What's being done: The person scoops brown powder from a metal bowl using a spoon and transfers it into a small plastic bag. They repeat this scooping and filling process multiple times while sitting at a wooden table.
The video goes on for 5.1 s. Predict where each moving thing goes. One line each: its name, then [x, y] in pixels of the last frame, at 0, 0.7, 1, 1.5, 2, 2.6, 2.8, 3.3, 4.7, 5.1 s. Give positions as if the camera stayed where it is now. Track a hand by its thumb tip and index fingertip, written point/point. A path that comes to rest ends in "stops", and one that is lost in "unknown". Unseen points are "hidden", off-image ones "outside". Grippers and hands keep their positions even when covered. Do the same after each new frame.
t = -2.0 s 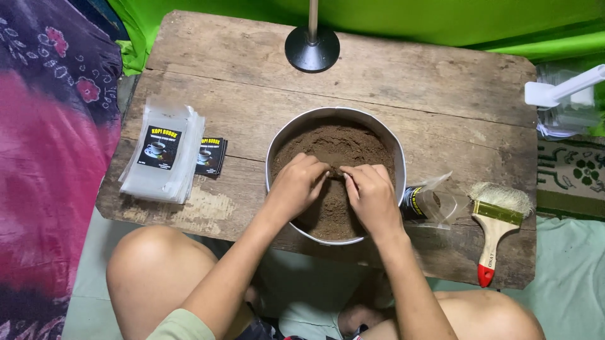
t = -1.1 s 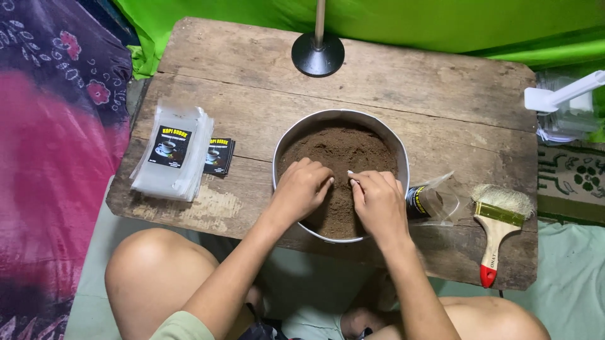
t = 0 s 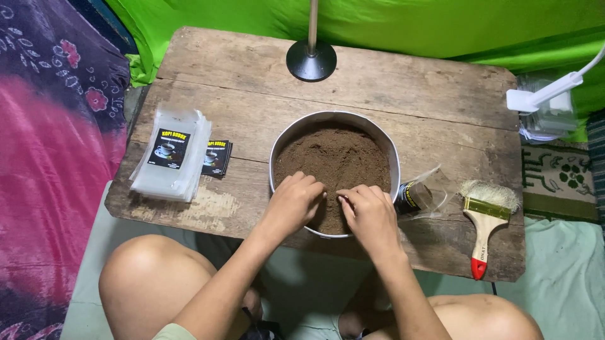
small metal spoon: [325, 194] [326, 144] [330, 154] hidden hidden [323, 171] [326, 167] [326, 146] [324, 187] [325, 146]
small shiny metal spoon: [340, 195] [349, 143] [344, 155] [341, 200] [340, 195] [338, 175] [337, 168] [347, 153] [343, 189] [349, 146]
left hand: [321, 198]/[317, 200] [325, 144]/[328, 137] [329, 157]/[332, 151] [311, 208]/[313, 205] [314, 198]/[315, 196] [319, 176]/[319, 176] [322, 171]/[321, 172] [323, 152]/[326, 150] [321, 189]/[320, 191] [321, 150]/[325, 146]
right hand: [343, 200]/[339, 194] [350, 155]/[346, 145] [347, 162]/[342, 155] [345, 204]/[340, 198] [345, 201]/[338, 193] [343, 181]/[338, 174] [341, 172]/[337, 166] [348, 162]/[344, 156] [347, 193]/[341, 188] [352, 159]/[348, 149]

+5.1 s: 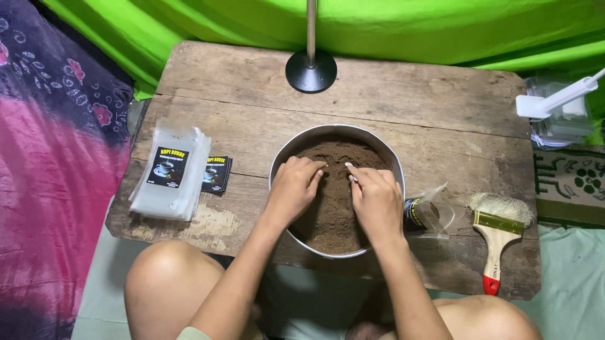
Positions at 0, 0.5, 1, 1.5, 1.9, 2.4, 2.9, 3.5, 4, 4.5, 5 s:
small metal spoon: [324, 167] [334, 153] [326, 197] [328, 205] [329, 211] [329, 185] [328, 167] [320, 215] [324, 208] [327, 201] [315, 159]
small shiny metal spoon: [349, 166] [348, 160] [344, 199] [346, 217] [346, 209] [347, 188] [354, 167] [352, 213] [350, 220] [345, 203] [341, 176]
left hand: [321, 172]/[325, 166] [330, 163]/[335, 157] [323, 198]/[323, 198] [316, 224]/[318, 222] [324, 215]/[325, 214] [327, 187]/[328, 186] [327, 168]/[329, 165] [318, 215]/[321, 212] [325, 222]/[326, 220] [325, 203]/[325, 203] [312, 160]/[315, 157]
right hand: [353, 180]/[349, 170] [350, 172]/[347, 165] [349, 202]/[345, 199] [350, 221]/[345, 217] [351, 213]/[346, 208] [351, 192]/[346, 187] [355, 174]/[352, 168] [356, 215]/[351, 210] [353, 224]/[348, 217] [350, 208]/[345, 202] [346, 184]/[339, 175]

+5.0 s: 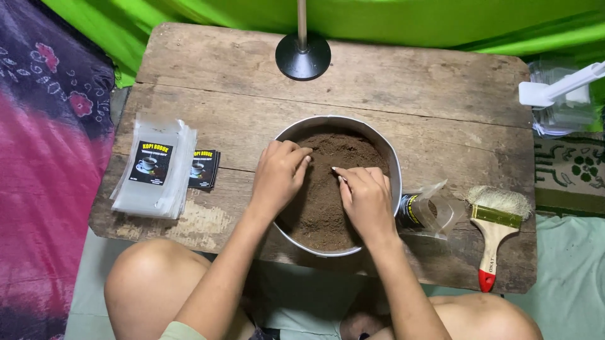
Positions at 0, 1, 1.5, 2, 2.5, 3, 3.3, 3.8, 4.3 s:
small metal spoon: [310, 156] hidden hidden [322, 185] [314, 158] [313, 229] [315, 219] [311, 195] [317, 175]
small shiny metal spoon: [337, 173] [338, 228] [334, 211] [330, 189] [341, 167] [342, 228] [334, 218] [340, 201] [338, 180]
left hand: [307, 157]/[310, 154] [306, 227]/[305, 229] [304, 214]/[309, 211] [314, 192]/[317, 189] [315, 168]/[317, 163] [308, 233]/[302, 234] [310, 224]/[309, 225] [309, 197]/[309, 194] [316, 176]/[317, 175]
right hand: [342, 181]/[335, 172] [339, 230]/[334, 225] [337, 217]/[331, 210] [336, 196]/[330, 188] [346, 178]/[341, 170] [346, 235]/[343, 223] [338, 224]/[330, 217] [345, 209]/[337, 200] [344, 186]/[339, 179]

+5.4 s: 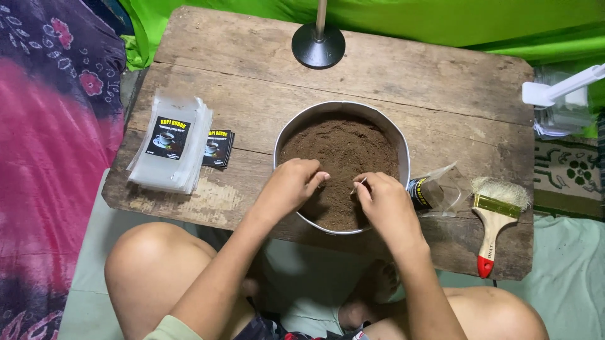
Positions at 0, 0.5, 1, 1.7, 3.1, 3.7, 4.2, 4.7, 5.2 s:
small metal spoon: [324, 178] [335, 167] [337, 167] [315, 152] [322, 173] stops
small shiny metal spoon: [357, 187] [349, 167] [350, 164] [357, 159] [337, 178] stops
left hand: [324, 176]/[314, 182] [333, 165]/[328, 170] [332, 165]/[324, 172] [314, 151]/[316, 153] [315, 163]/[323, 170] stops
right hand: [360, 186]/[357, 183] [350, 170]/[347, 166] [351, 168]/[347, 165] [361, 164]/[354, 155] [355, 194]/[341, 186] [360, 194]/[345, 185] [358, 197]/[340, 190] stops

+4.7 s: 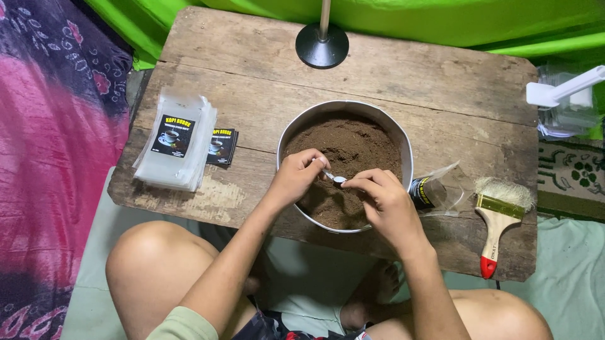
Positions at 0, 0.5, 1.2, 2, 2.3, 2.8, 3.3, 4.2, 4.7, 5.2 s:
small metal spoon: [328, 174] [328, 174] [327, 172] [325, 169] [326, 170] [326, 170] [326, 169] [342, 168] [410, 183] [363, 164]
small shiny metal spoon: [340, 180] [340, 179] [341, 184] [351, 183] [348, 174] [343, 181] [350, 191] [351, 199] stops
open labeled plastic bag with brown powder: [436, 191] [436, 191] [436, 191] [436, 191] [436, 191] [436, 191] [436, 191] [436, 191] [409, 194] [427, 201]
left hand: [322, 162]/[329, 169] [322, 161]/[328, 169] [319, 159]/[327, 166] [316, 154]/[323, 160] [317, 155]/[324, 163] [318, 156]/[324, 164] [315, 155]/[323, 161] [326, 151]/[335, 160] [399, 176]/[407, 177] [344, 155]/[356, 160]
right hand: [361, 193]/[344, 189] [358, 194]/[344, 189] [348, 190]/[340, 186] [358, 186]/[352, 179] [363, 185]/[353, 178] [357, 192]/[347, 190] [354, 193]/[347, 188] [430, 219]/[492, 180] [384, 198]/[414, 164] [409, 202]/[460, 167]

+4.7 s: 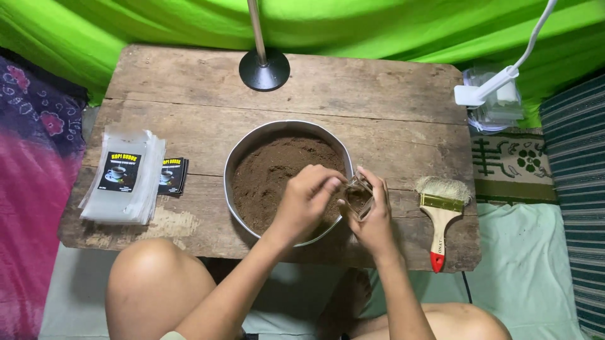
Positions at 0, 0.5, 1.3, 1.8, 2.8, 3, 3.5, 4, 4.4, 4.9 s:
small metal spoon: [348, 187] [305, 174] [288, 189] [291, 194] [289, 174] [290, 182] [285, 207] [285, 179] [285, 158] [291, 187]
small shiny metal spoon: [303, 209] [303, 209] [303, 209] [303, 209] [294, 177] [295, 181] [290, 205] [306, 189] [306, 156] [303, 192]
open labeled plastic bag with brown powder: [359, 196] [377, 202] [381, 196] stops
left hand: [337, 181]/[345, 182] [287, 168]/[299, 171] [281, 183]/[284, 184] [288, 197]/[291, 189] [283, 176]/[289, 169] [282, 190]/[289, 181] [279, 221]/[285, 215] [278, 210]/[277, 206] [282, 165]/[281, 162] [286, 191]/[291, 184]
right hand: [335, 203]/[358, 169] [357, 205]/[398, 166] [362, 207]/[415, 162] [307, 219]/[303, 195] [299, 174]/[296, 173] [300, 178]/[296, 175] [293, 208]/[289, 202] [310, 192]/[305, 185] [312, 160]/[303, 153] [305, 192]/[299, 189]

